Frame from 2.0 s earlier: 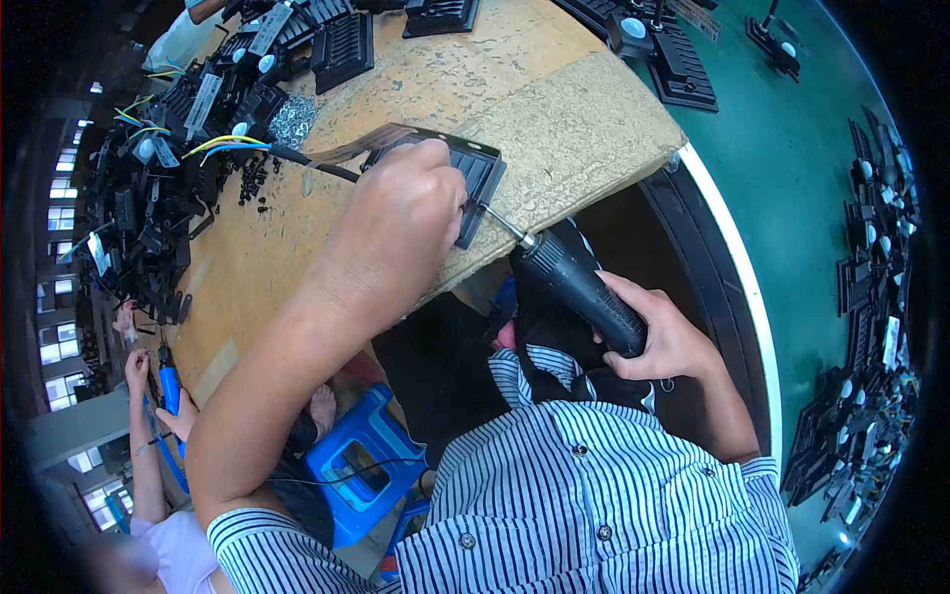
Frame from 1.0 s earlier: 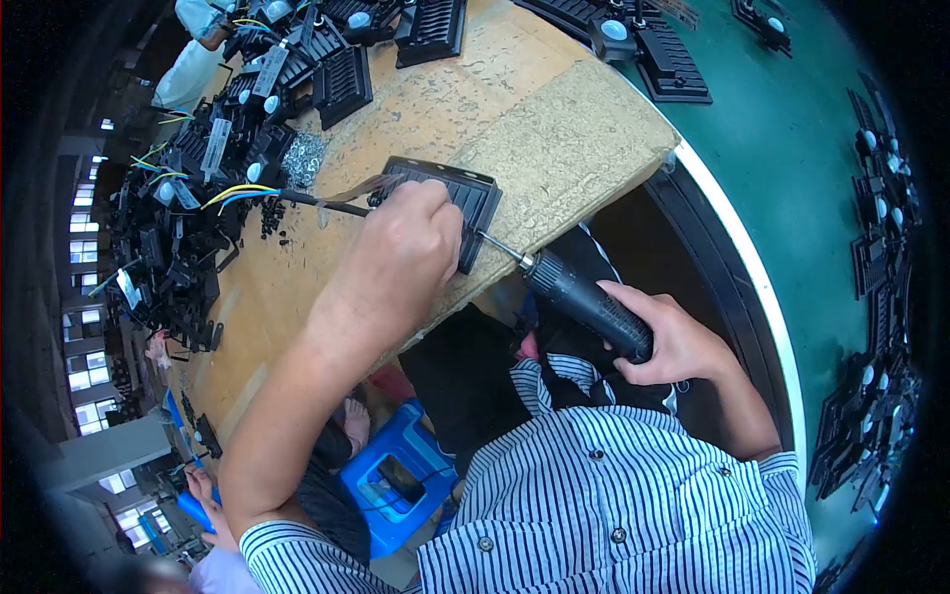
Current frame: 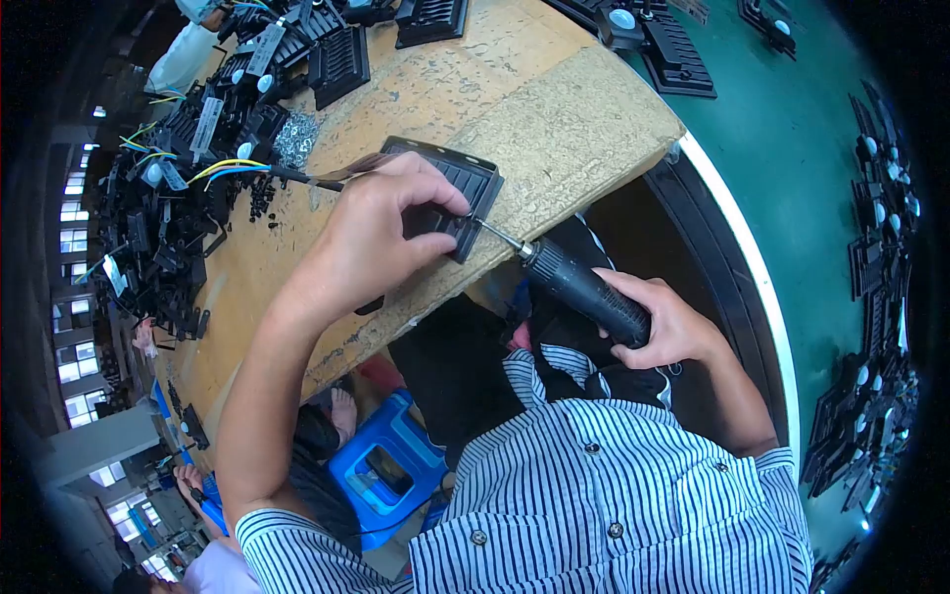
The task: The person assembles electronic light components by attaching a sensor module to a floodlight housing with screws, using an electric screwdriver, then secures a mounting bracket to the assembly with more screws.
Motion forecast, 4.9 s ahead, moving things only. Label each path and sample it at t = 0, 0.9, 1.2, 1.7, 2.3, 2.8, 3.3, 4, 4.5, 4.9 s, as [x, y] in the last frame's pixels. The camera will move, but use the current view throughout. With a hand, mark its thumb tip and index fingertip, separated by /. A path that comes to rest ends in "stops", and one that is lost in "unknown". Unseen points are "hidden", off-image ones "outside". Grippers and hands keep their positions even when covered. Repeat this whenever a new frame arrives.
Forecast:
black electric screwdriver: [585, 291] [583, 289] [581, 287] [583, 287] [597, 278] [608, 275] [612, 290] [614, 302] [612, 300] [607, 299]
black floodlight with sensor: [439, 195] [445, 191] [446, 193] [446, 189] [454, 186] [456, 188] [459, 191] [457, 192] [450, 189] [449, 189]
left hand: [447, 239]/[454, 210] [456, 217]/[454, 203] [460, 213]/[457, 203] [453, 237]/[460, 208] [455, 240]/[474, 205] [452, 244]/[468, 195] [444, 246]/[456, 201] [425, 234]/[438, 195] [422, 234]/[435, 194] [426, 236]/[441, 199]
right hand: [622, 356]/[584, 273] [617, 353]/[580, 268] [615, 353]/[576, 269] [620, 355]/[569, 279] [638, 343]/[587, 264] [651, 337]/[605, 253] [656, 358]/[619, 265] [655, 387]/[610, 267] [654, 405]/[597, 311] [655, 392]/[616, 291]

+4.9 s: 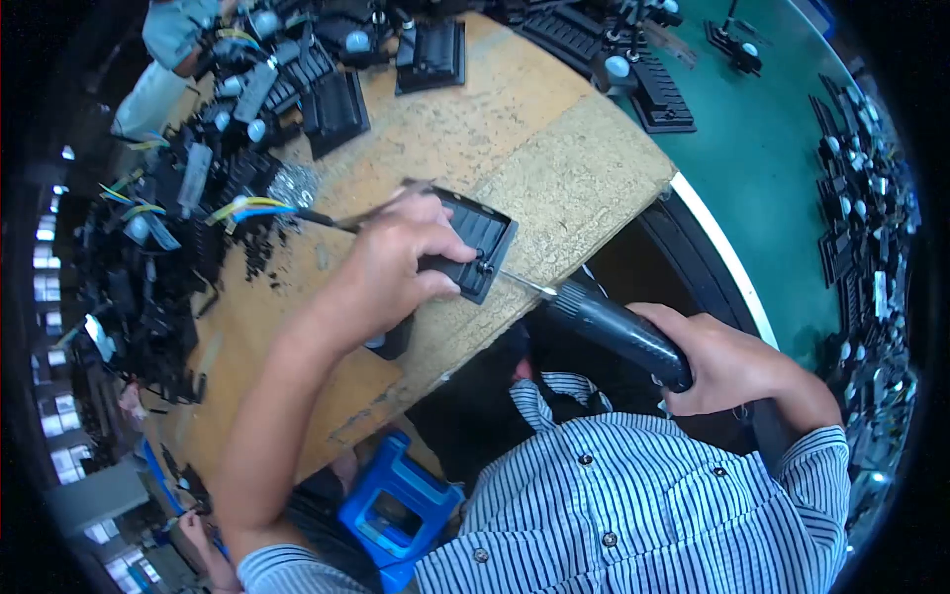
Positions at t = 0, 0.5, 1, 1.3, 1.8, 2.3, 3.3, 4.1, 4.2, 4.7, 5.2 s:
black electric screwdriver: [617, 333] [832, 291] [806, 292] [804, 285] [803, 277] [808, 290] [670, 217] [693, 260] [693, 258] [679, 265] [687, 257]
black floodlight with sensor: [457, 242] [432, 241] [772, 89] outside outside outside hidden hidden hidden hidden hidden
black floodlight with sensor: [733, 46] [733, 46] [733, 46] [733, 46] [733, 46] [754, 23] [414, 215] stops
black U-shaped mounting bracket: hidden hidden hidden hidden hidden hidden hidden [169, 282] [107, 284] [328, 240] [355, 236]
left hand: [448, 293]/[463, 257] [427, 332]/[397, 289] [794, 41]/[787, 50] unknown
right hand: [668, 405]/[624, 325] [820, 330]/[822, 278] [806, 330]/[797, 291] [809, 326]/[797, 293] [814, 325]/[795, 282] [806, 332]/[798, 290] [667, 305]/[656, 222] [685, 335]/[674, 239] [684, 336]/[673, 240] [676, 355]/[656, 256] [689, 346]/[667, 253]

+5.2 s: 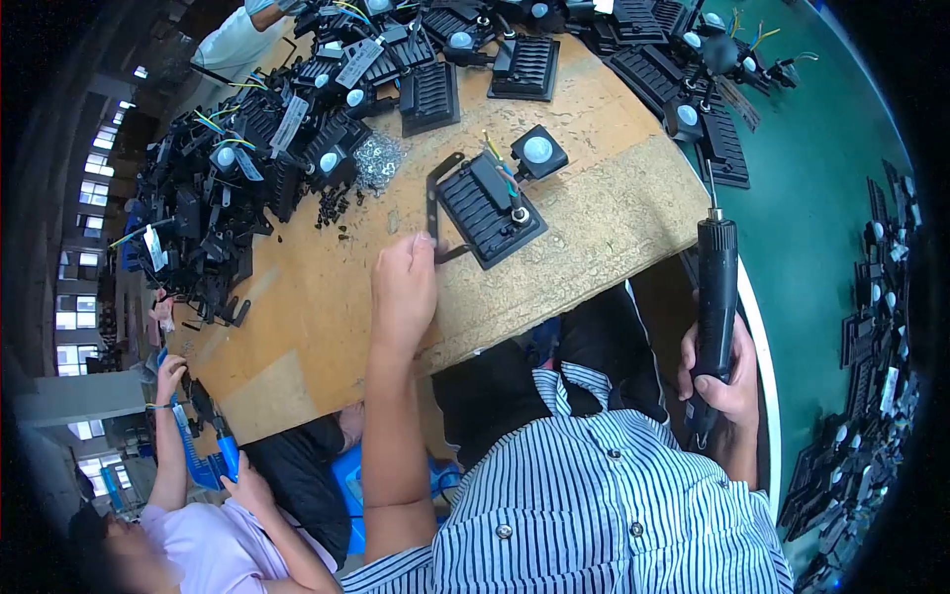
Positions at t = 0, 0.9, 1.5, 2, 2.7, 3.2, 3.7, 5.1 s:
black electric screwdriver: [715, 301] [673, 298] [685, 318] [675, 326] [605, 369] [610, 373] [628, 354] [643, 348]
black floodlight with sensor: [491, 208] [491, 208] [513, 210] [502, 222] stops
black U-shaped mounting bracket: [432, 212] [437, 192] [458, 219] [476, 244] hidden hidden hidden hidden
small black screw: hidden hidden hidden hidden [482, 278] [516, 281] hidden [589, 229]
left hand: [421, 235]/[432, 237] [442, 206]/[405, 177] [534, 258]/[463, 171] [278, 236]/[275, 234] [463, 276]/[472, 260] [504, 282]/[509, 261] outside/[158, 571] [350, 221]/[349, 211]
right hand: [699, 379]/[700, 294] [653, 386]/[660, 292] [664, 393]/[675, 308] [651, 406]/[667, 314] [623, 448]/[606, 352] [629, 444]/[615, 354] [634, 438]/[624, 341] [640, 430]/[638, 334]

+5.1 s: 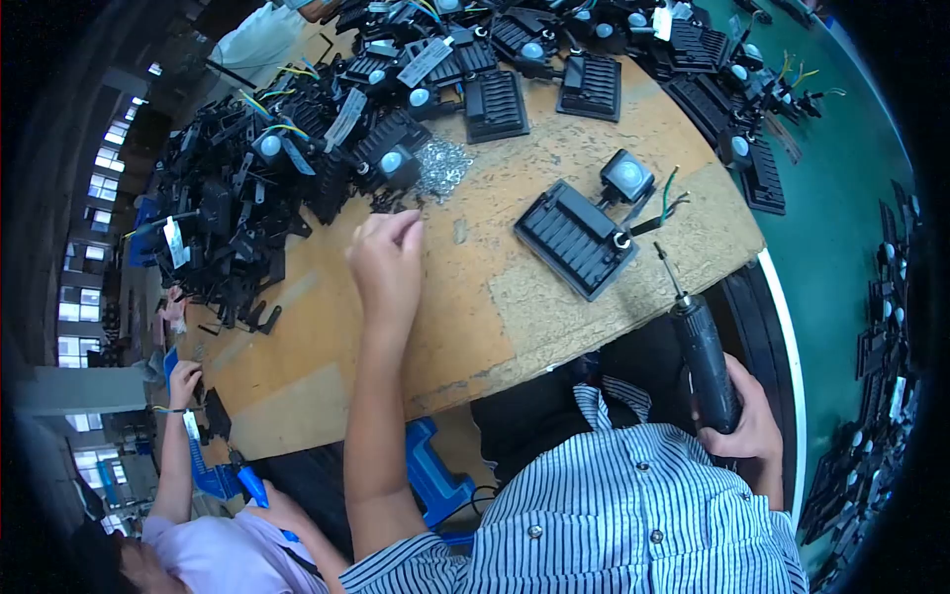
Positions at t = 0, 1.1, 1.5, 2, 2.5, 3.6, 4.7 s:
black electric screwdriver: [705, 362] [696, 392] [681, 385] [682, 380] [681, 380] [693, 375] [699, 366]
black floodlight with sensor: [576, 239] [601, 259] stops
black U-shaped mounting bracket: hidden [572, 287] [574, 292] [548, 230] [548, 230] [555, 219] hidden
small black screw: [659, 249] [636, 303] [620, 293] [617, 284] [620, 286] [630, 284] [628, 281]
left hand: [415, 227]/[414, 217] [568, 235]/[568, 226] [574, 239]/[573, 230] [608, 282]/[605, 276] [581, 285]/[588, 246] [551, 219]/[550, 207] [595, 224]/[601, 205]
right hand: [703, 438]/[700, 350] [703, 455]/[697, 382] [691, 453]/[686, 374] [687, 452]/[684, 371] [686, 452]/[684, 370] [702, 439]/[699, 363] [711, 427]/[705, 348]

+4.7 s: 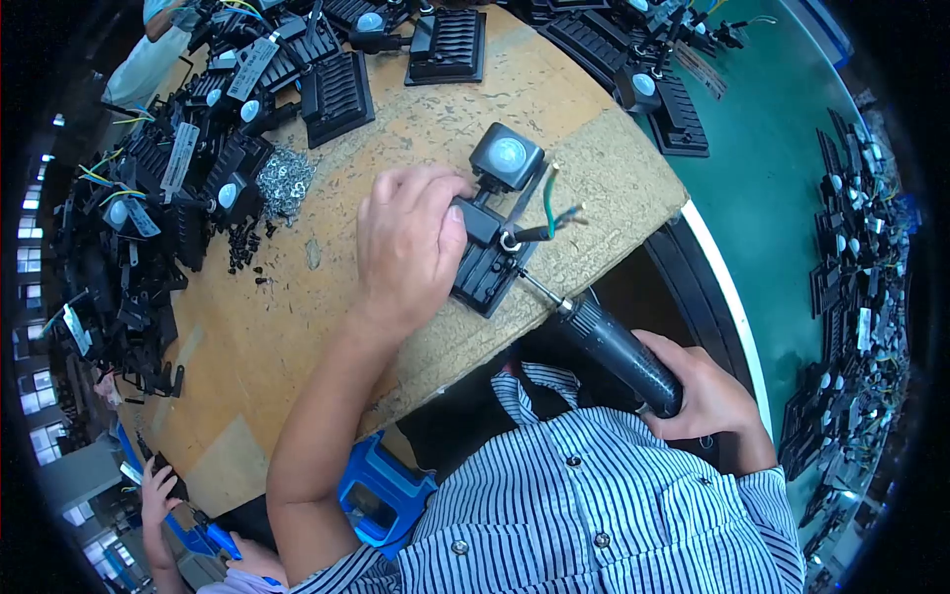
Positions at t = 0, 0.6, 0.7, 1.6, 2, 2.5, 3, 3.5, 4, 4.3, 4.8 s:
black electric screwdriver: [622, 353] [627, 355] [630, 350] [652, 364] [691, 342] [656, 338] [651, 343] [658, 361] [618, 406] [610, 403] [613, 400]
black floodlight with sensor: [472, 249] [472, 252] [471, 252] [482, 253] [438, 272] [419, 245] stops
black U-shaped mounting bracket: hidden hidden hidden hidden [411, 210] [434, 199] stops
small black screw: hidden hidden hidden hidden hidden hidden hidden hidden [482, 333] [487, 333] [503, 331]
left hand: [455, 217]/[461, 190] [458, 219]/[466, 192] [458, 220]/[466, 194] [462, 216]/[468, 176] [471, 320]/[461, 294] [369, 252]/[377, 201] [282, 220]/[282, 208] [253, 247]/[246, 238] [465, 339]/[467, 297] [465, 337]/[468, 302] [489, 347]/[483, 316]
right hand: [648, 420]/[627, 332] [660, 426]/[621, 343] [664, 429]/[618, 355] [661, 449]/[660, 339] [687, 432]/[686, 320] [652, 436]/[650, 308] [653, 444]/[646, 316] [666, 449]/[655, 337] [648, 473]/[616, 380] [640, 472]/[610, 377] [640, 469]/[605, 382]

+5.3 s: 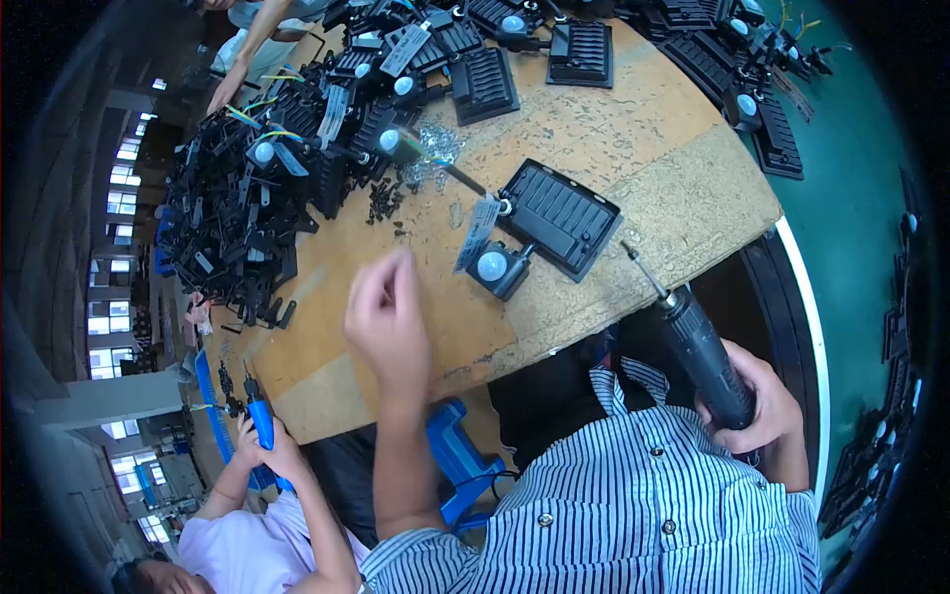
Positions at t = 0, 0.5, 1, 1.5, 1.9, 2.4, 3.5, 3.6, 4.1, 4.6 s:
black electric screwdriver: [707, 356] [708, 365] [708, 379] [709, 377] [707, 363] [711, 340] [706, 328] [711, 328] [715, 327] [721, 334]
black floodlight with sensor: [558, 218] [558, 218] [604, 244] [612, 234] [612, 229] [615, 219] [610, 209] [612, 210] [620, 213] [622, 213]
black U-shaped mounting bracket: [574, 181] [574, 181] [628, 216] [632, 200] [631, 196] [630, 184] [622, 172] [624, 172] [634, 176] [635, 179]
small black screw: [628, 248] [630, 262] [635, 287] [642, 282] [639, 269] [640, 250] [634, 245] [638, 245] [641, 249] [644, 251]
left hand: [407, 264]/[412, 258] [420, 206]/[418, 204] [577, 243]/[575, 238] [585, 233]/[580, 229] [590, 235]/[585, 231] [638, 246]/[630, 244] [635, 243]/[629, 237] [629, 248]/[630, 239] [616, 252]/[634, 232] [614, 248]/[625, 225]
right hand: [715, 442]/[694, 335] [718, 446]/[701, 345] [717, 454]/[707, 361] [713, 448]/[711, 358] [714, 436]/[710, 343] [721, 410]/[713, 320] [730, 397]/[696, 316] [732, 397]/[700, 314] [737, 397]/[709, 310] [734, 407]/[722, 317]

